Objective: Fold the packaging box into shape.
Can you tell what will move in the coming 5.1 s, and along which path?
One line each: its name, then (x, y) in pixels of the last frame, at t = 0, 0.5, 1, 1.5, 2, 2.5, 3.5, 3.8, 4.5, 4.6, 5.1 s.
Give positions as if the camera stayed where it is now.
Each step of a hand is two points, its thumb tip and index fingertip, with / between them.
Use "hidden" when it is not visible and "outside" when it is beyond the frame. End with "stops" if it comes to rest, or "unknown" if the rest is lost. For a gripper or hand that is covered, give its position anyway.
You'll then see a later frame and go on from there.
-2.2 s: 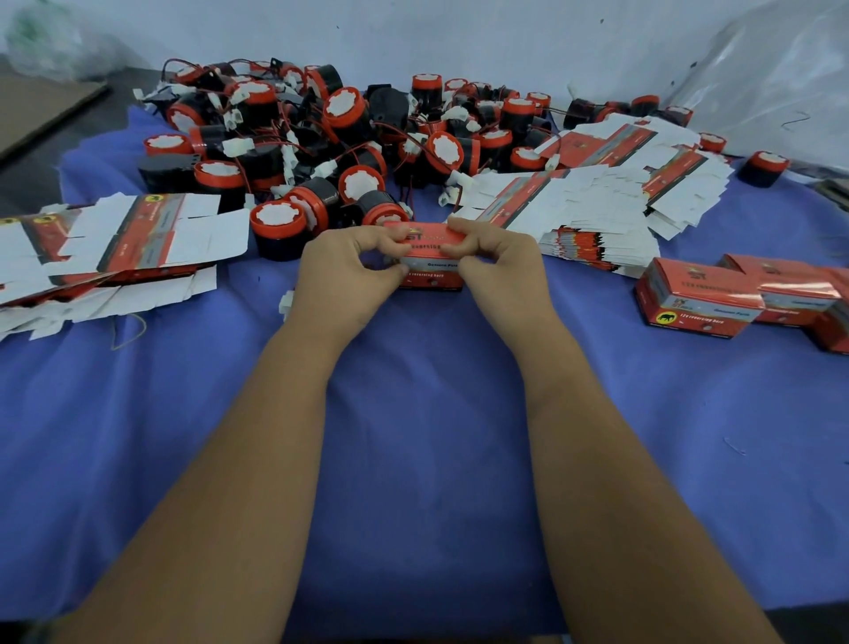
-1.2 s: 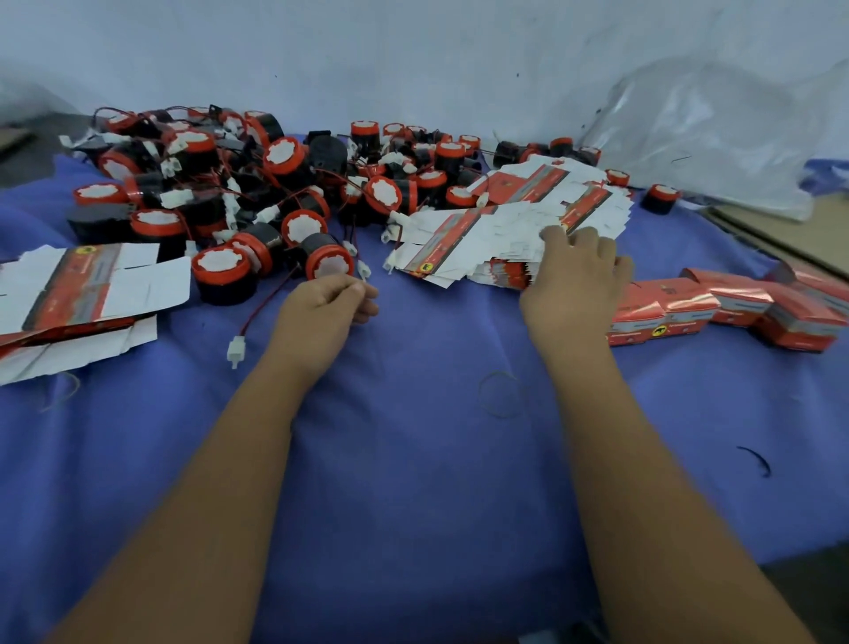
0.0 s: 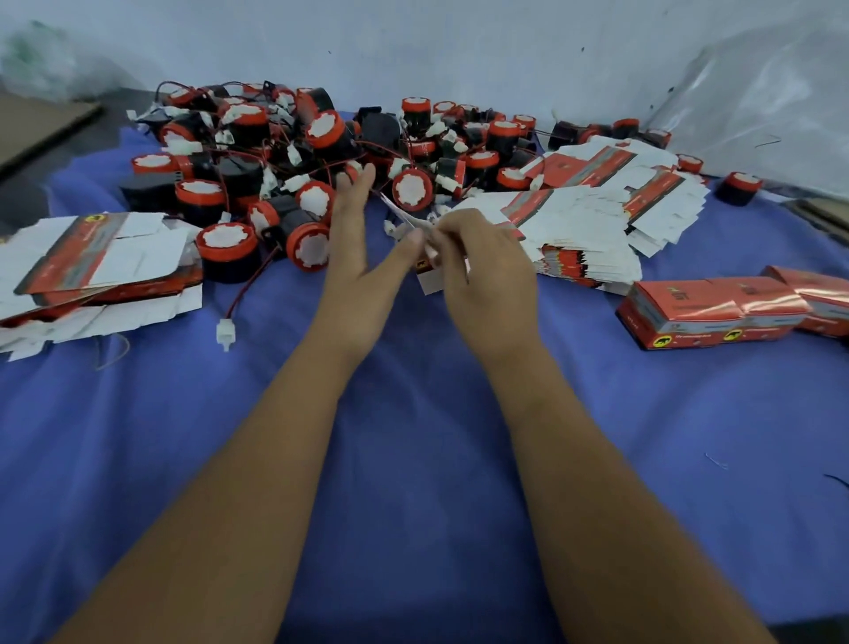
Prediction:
red packaging box: (427, 239) (441, 247) (399, 243) (421, 247) (459, 252) (414, 249) (396, 256) (406, 255) stops
left hand: (415, 233)/(373, 167) (442, 283)/(432, 184) (379, 214)/(366, 182) (359, 217)/(368, 181) (465, 294)/(446, 206) (412, 219)/(393, 209) (357, 213)/(367, 186) (377, 219)/(390, 199) (374, 226)/(382, 191) (370, 220)/(394, 211) (383, 246)/(383, 205)
right hand: (444, 232)/(441, 237) (479, 215)/(469, 218) (424, 226)/(416, 228) (457, 247)/(458, 201) (504, 239)/(496, 249) (436, 210)/(442, 198) (419, 242)/(412, 246) (421, 247)/(410, 228) (423, 244)/(417, 210) (424, 240)/(418, 213) (422, 249)/(416, 212)

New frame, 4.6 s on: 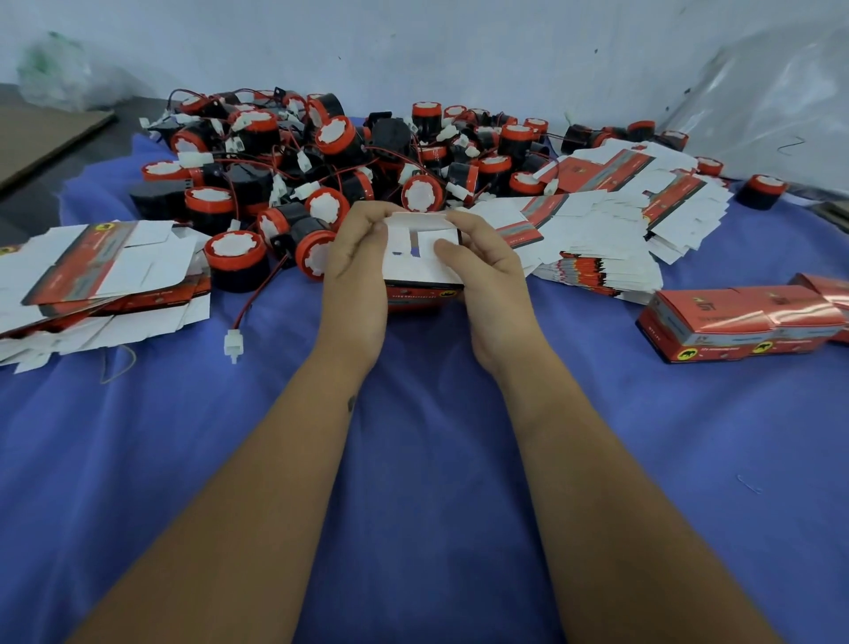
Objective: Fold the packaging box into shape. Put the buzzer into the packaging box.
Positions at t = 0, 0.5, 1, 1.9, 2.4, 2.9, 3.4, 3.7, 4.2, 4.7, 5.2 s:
red packaging box: (421, 263) (417, 262) (414, 263) (402, 212) (357, 196) (310, 179) (376, 225) (385, 251) (398, 265) (399, 268) (399, 282)
red and black buzzer: (313, 248) (313, 248) (313, 248) (313, 248) (317, 245) (411, 209) (538, 132) (438, 218) (399, 252) (400, 256) (386, 269)
left hand: (381, 228)/(406, 218) (394, 254)/(395, 212) (401, 248)/(407, 220) (392, 217)/(376, 209) unknown
right hand: (437, 247)/(431, 220) (435, 257)/(429, 218) (431, 257)/(437, 233) (488, 216)/(488, 184) (323, 265)/(367, 227) (390, 208)/(418, 203) (495, 170)/(523, 113) (428, 247)/(447, 180) (402, 286)/(409, 233) (396, 282)/(409, 249) (430, 257)/(433, 281)

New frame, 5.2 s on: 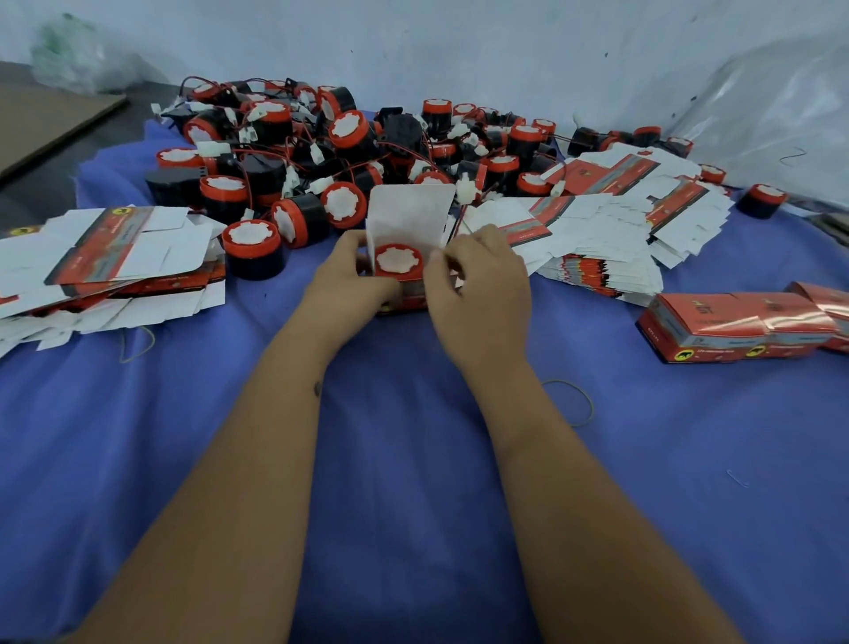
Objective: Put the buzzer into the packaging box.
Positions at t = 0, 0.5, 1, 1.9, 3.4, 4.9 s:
left hand: (399, 289)/(390, 243) (412, 258)/(397, 228) (405, 266)/(413, 241) (413, 245)/(404, 235) (396, 286)/(410, 238) (405, 283)/(414, 267)
right hand: (442, 253)/(444, 276) (458, 245)/(464, 204) (428, 230)/(422, 218) (437, 273)/(429, 224) (425, 284)/(425, 249) (452, 294)/(439, 284)

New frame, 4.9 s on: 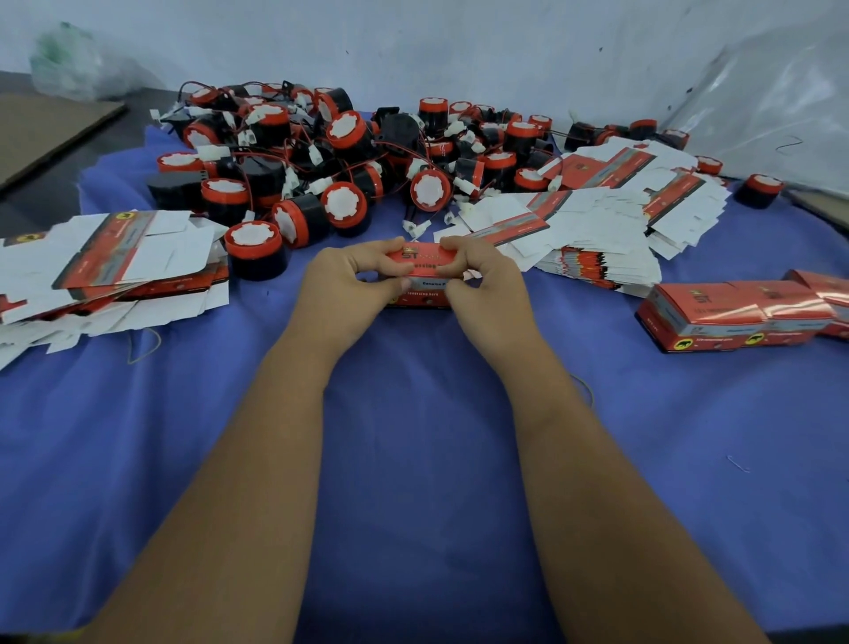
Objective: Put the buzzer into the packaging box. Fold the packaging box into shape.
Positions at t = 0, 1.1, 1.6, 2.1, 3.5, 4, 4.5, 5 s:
red packaging box: (422, 276) (717, 323) (685, 309) stops
red packaging box: (504, 232) (504, 232) (492, 241) (446, 270) (446, 240) (462, 253) (458, 260) (466, 265)
left hand: (406, 280)/(414, 263) (370, 224)/(423, 254) (381, 227)/(425, 256) (393, 267)/(406, 260) (436, 229)/(416, 181) (424, 206)/(444, 175) (415, 225)/(427, 179) (445, 216)/(468, 230)
right hand: (453, 289)/(440, 280) (621, 299)/(616, 293) (490, 265)/(480, 271) (445, 312)/(443, 254) (460, 232)/(450, 216) (473, 238)/(469, 220) (468, 218)/(450, 215) (481, 227)/(457, 236)

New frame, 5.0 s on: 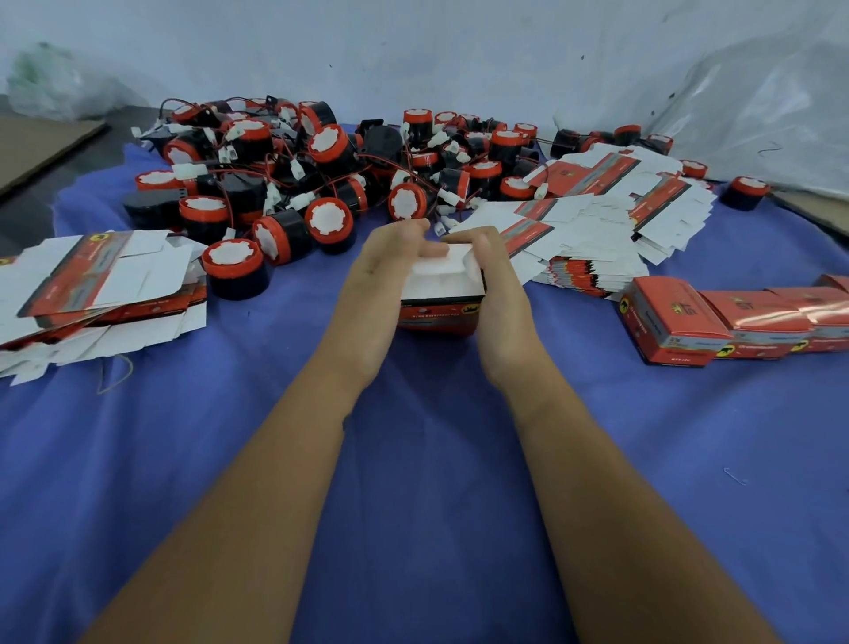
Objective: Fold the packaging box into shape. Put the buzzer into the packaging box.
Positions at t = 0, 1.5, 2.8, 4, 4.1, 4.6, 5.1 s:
red packaging box: (440, 287) (415, 248) (397, 280) (407, 292) (407, 292) (414, 288) (427, 290)
red and black buzzer: (235, 267) (235, 267) (233, 211) (396, 246) (403, 244) (413, 252) (413, 257)
left hand: (425, 231)/(450, 244) (387, 224)/(375, 179) (241, 206)/(204, 191) (394, 273)/(380, 182) (395, 269)/(366, 166) (407, 313)/(358, 213) (420, 316)/(356, 204)
right hand: (464, 241)/(440, 251) (462, 239)/(452, 242) (418, 301)/(414, 279) (444, 264)/(468, 192) (417, 287)/(423, 202) (410, 291)/(427, 221) (414, 299)/(427, 227)

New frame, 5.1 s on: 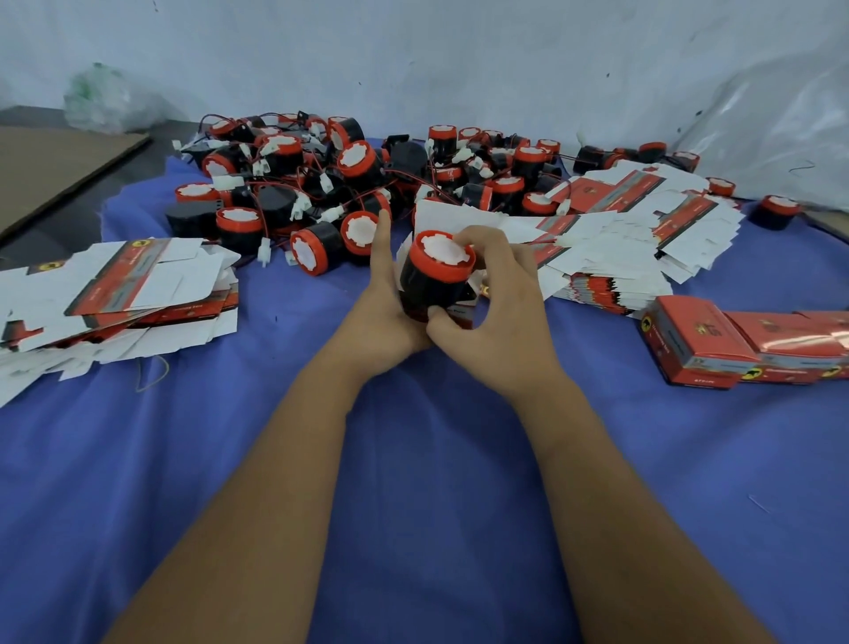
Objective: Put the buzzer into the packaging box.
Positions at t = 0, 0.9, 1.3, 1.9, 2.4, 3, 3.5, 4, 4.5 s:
red packaging box: (448, 303) (434, 301) (439, 305) (441, 312) (444, 311) (441, 310) (439, 315) (429, 315) (436, 311)
red and black buzzer: (436, 271) (426, 294) (422, 295) (425, 298) (426, 299) (425, 298) (428, 300) hidden hidden
left hand: (440, 328)/(382, 219) (446, 320)/(429, 265) (434, 284)/(429, 256) (436, 290)/(432, 258) (436, 284)/(429, 255) (434, 287)/(424, 257) (408, 269)/(438, 267) (397, 282)/(421, 268) (427, 295)/(434, 278)
right hand: (436, 312)/(451, 243) (454, 284)/(454, 290) (522, 237)/(545, 206) (484, 272)/(466, 248) (504, 239)/(480, 222) (470, 289)/(468, 288) (463, 286)/(462, 253) (457, 295)/(448, 287) (443, 303)/(452, 282)

